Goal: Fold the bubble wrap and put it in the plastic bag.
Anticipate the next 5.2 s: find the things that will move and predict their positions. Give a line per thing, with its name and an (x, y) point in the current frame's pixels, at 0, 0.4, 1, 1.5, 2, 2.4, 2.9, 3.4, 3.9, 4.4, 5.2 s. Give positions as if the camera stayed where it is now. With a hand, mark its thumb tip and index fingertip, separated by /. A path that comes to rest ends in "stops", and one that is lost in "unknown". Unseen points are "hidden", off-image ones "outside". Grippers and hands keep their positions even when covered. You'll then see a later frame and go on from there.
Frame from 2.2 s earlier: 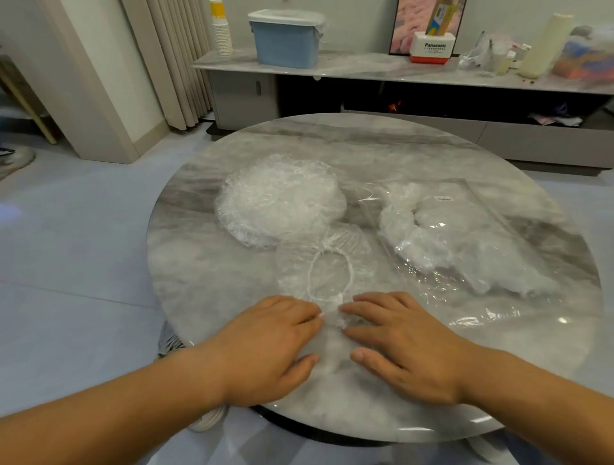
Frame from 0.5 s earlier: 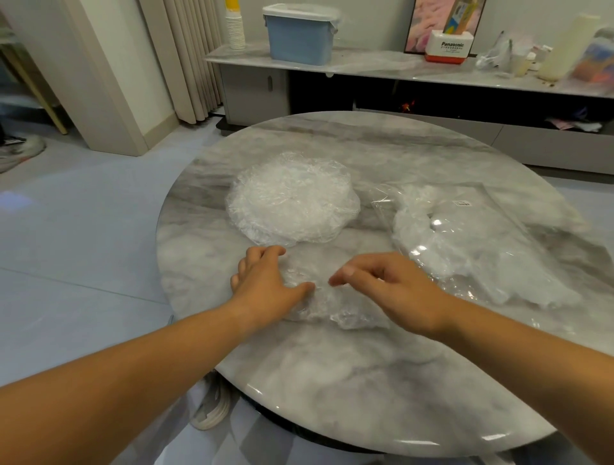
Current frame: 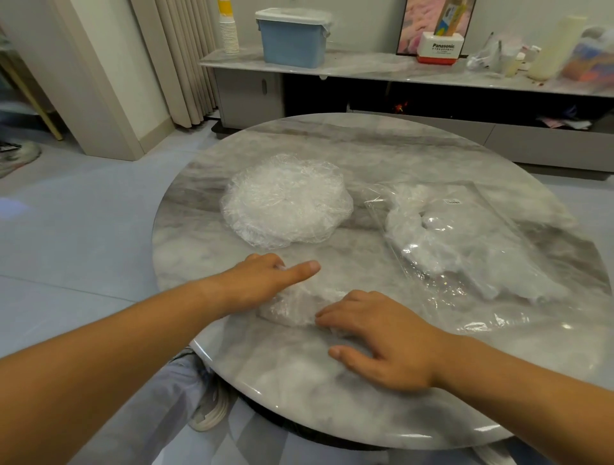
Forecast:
clear elastic plastic cover: (312, 303) (314, 314) (307, 318) (335, 317) (349, 312) (342, 316) (341, 316) (329, 310) (322, 317) (350, 294) (525, 317)
clear plastic bag: (462, 251) (462, 251) (462, 251) (462, 251) (462, 251) (462, 251) (462, 251) (462, 251) (462, 251) (462, 251) (478, 255)
left hand: (324, 267)/(292, 278) (303, 290)/(274, 279) (307, 285)/(283, 296) (307, 311)/(325, 295) (334, 309)/(330, 291) (343, 298)/(328, 276) (337, 312)/(323, 297) (319, 297)/(305, 292) (325, 306)/(313, 295) (337, 295)/(329, 284) (510, 344)/(482, 327)
right hand: (329, 347)/(316, 323) (339, 348)/(324, 322) (324, 361)/(314, 342) (345, 344)/(338, 335) (346, 365)/(342, 350) (351, 373)/(344, 353) (362, 268)/(346, 295) (342, 282)/(330, 301) (333, 359)/(326, 341) (380, 288)/(363, 289) (592, 264)/(536, 309)

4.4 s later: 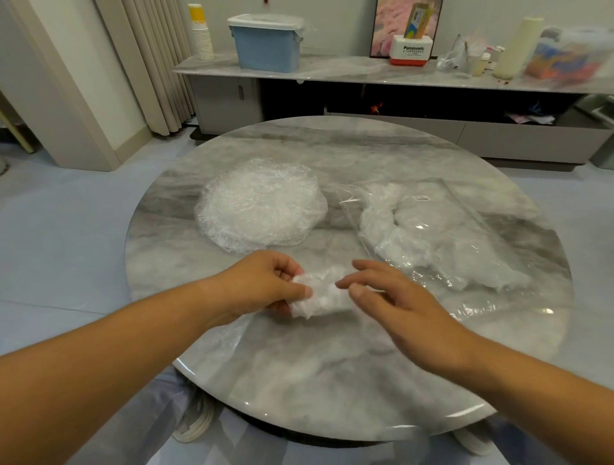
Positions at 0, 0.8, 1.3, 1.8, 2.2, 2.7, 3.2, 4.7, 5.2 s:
clear elastic plastic cover: (321, 293) (489, 306) (455, 291) hidden hidden hidden hidden hidden hidden
clear elastic plastic cover: hidden hidden hidden hidden hidden hidden hidden (292, 252) (324, 290)
clear plastic bag: (434, 244) (445, 249) (448, 247) (440, 240) (432, 240) (428, 239) (439, 239) stops
stack of clear plastic covers: (261, 206) (261, 206) (261, 206) (261, 206) (261, 206) (261, 206) (261, 206) (271, 235) (276, 244)
left hand: (310, 295)/(304, 285) (473, 332)/(450, 318) (465, 345)/(432, 274) (447, 359)/(429, 289) (441, 363)/(426, 291) (424, 352)/(416, 290) (299, 245)/(291, 225) (277, 258)/(273, 221) (317, 357)/(317, 291)
right hand: (347, 286)/(332, 288) (545, 252)/(499, 297) (498, 250)/(455, 287) (481, 236)/(432, 264) (472, 240)/(416, 273) (483, 247)/(452, 279) (340, 279)/(336, 275) (321, 299)/(315, 287) (378, 357)/(361, 327)

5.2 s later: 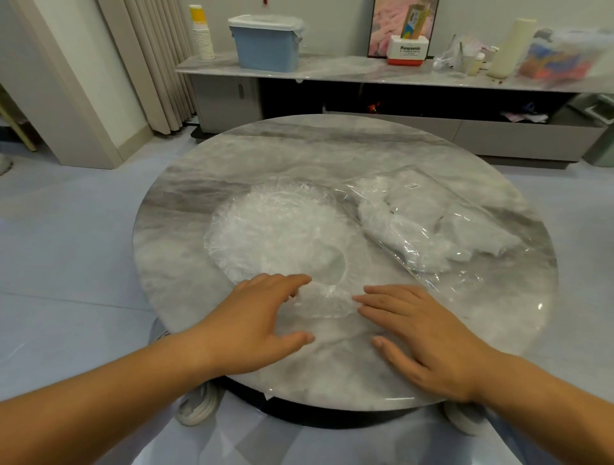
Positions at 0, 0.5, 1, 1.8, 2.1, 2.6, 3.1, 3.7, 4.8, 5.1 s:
clear elastic plastic cover: (321, 273) (347, 301) (348, 298) (347, 300) (337, 316) (331, 314) (318, 309) (343, 312) (351, 328) (355, 298)
left hand: (315, 333)/(315, 275) (327, 309)/(318, 313) (324, 301)/(304, 293) (328, 297)/(300, 259) (329, 324)/(304, 269) (318, 309)/(293, 305) (316, 287)/(299, 295) (322, 295)/(339, 291) (358, 319)/(348, 310) (352, 298)/(347, 295)
right hand: (371, 333)/(356, 308) (381, 319)/(366, 318) (375, 325)/(364, 327) (345, 259)/(340, 271) (352, 333)/(340, 321) (343, 352)/(339, 342) (330, 354)/(323, 335) (358, 360)/(345, 334) (373, 380)/(360, 355) (382, 297)/(370, 287)

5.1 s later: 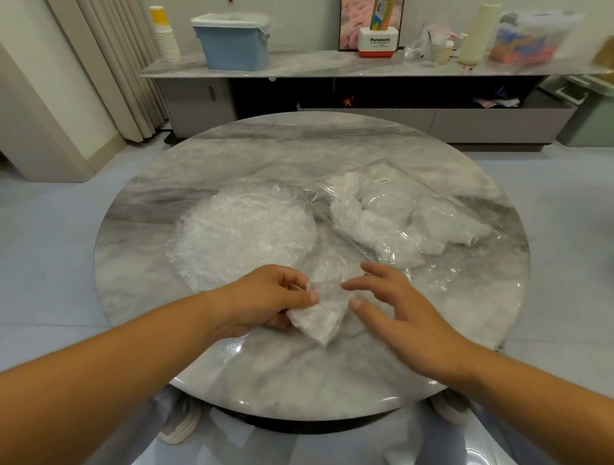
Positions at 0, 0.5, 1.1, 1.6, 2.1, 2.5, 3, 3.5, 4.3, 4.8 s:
clear elastic plastic cover: (323, 302) (326, 315) (319, 316) (373, 259) (462, 265) (451, 274) hidden hidden hidden hidden
clear plastic bag: (403, 221) (403, 221) (403, 221) (403, 221) (406, 224) (405, 222) (396, 218) (387, 216) (390, 222) (390, 222)
left hand: (320, 302)/(316, 299) (318, 311)/(324, 304) (324, 305)/(325, 305) (375, 247)/(366, 235) (454, 300)/(432, 277) (441, 316)/(421, 249) (418, 335)/(413, 266) (393, 330)/(399, 272) (276, 276)/(267, 267) (252, 259)/(249, 249)
right hand: (347, 300)/(337, 290) (351, 271)/(335, 285) (340, 332)/(320, 296) (414, 236)/(386, 269) (520, 217)/(478, 264) (495, 227)/(457, 278) (443, 208)/(396, 249) (444, 220)/(412, 249) (294, 280)/(295, 261) (266, 240)/(275, 243)

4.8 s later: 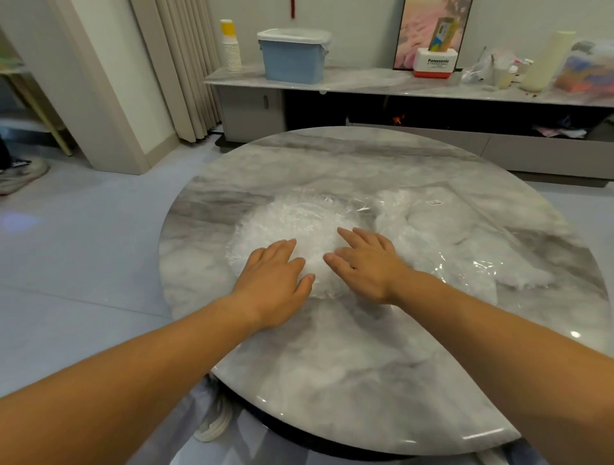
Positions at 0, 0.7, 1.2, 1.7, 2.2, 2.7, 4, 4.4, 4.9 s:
clear elastic plastic cover: hidden hidden (316, 264) (335, 268) (365, 322) (379, 352) (365, 337) (367, 342) (353, 353)
left hand: (313, 271)/(305, 260) (308, 274)/(304, 243) (306, 277)/(308, 241) (305, 261)/(292, 259) (334, 322)/(338, 263) (360, 360)/(352, 361) (350, 337)/(330, 294) (352, 339)/(337, 300) (351, 350)/(337, 312)
right hand: (327, 253)/(330, 256) (345, 272)/(342, 251) (327, 274)/(326, 252) (373, 271)/(360, 256) (399, 395)/(381, 370) (413, 386)/(387, 352) (374, 296)/(366, 312) (367, 312)/(367, 329) (380, 393)/(366, 362)

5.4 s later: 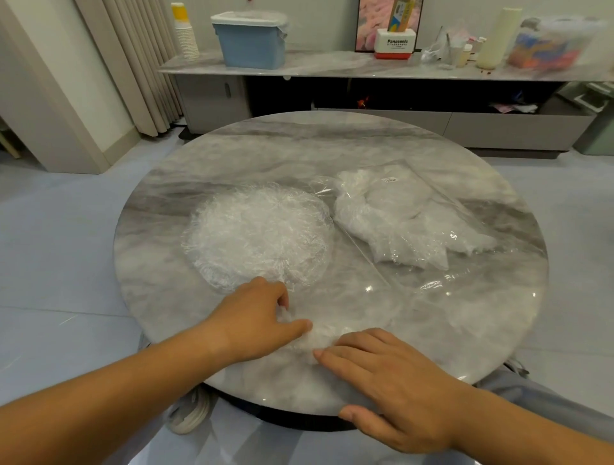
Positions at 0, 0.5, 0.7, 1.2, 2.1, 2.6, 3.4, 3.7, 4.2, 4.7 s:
clear elastic plastic cover: (321, 335) (320, 340) (321, 341) (305, 342) (334, 324) (338, 326) (340, 330) (335, 324) (329, 335) (327, 327)
left hand: (317, 323)/(291, 310) (305, 315)/(271, 320) (308, 323)/(277, 315) (299, 317)/(263, 330) (305, 322)/(320, 314) (320, 318)/(323, 308) (336, 325)/(327, 315) (333, 324)/(317, 312) (331, 324)/(318, 310) (322, 282)/(326, 310)
right hand: (339, 403)/(319, 352) (353, 389)/(343, 362) (346, 369)/(338, 340) (316, 388)/(306, 364) (347, 372)/(334, 344) (353, 374)/(347, 352) (369, 332)/(350, 317) (365, 280)/(351, 296) (368, 282)/(341, 303) (347, 358)/(329, 316)

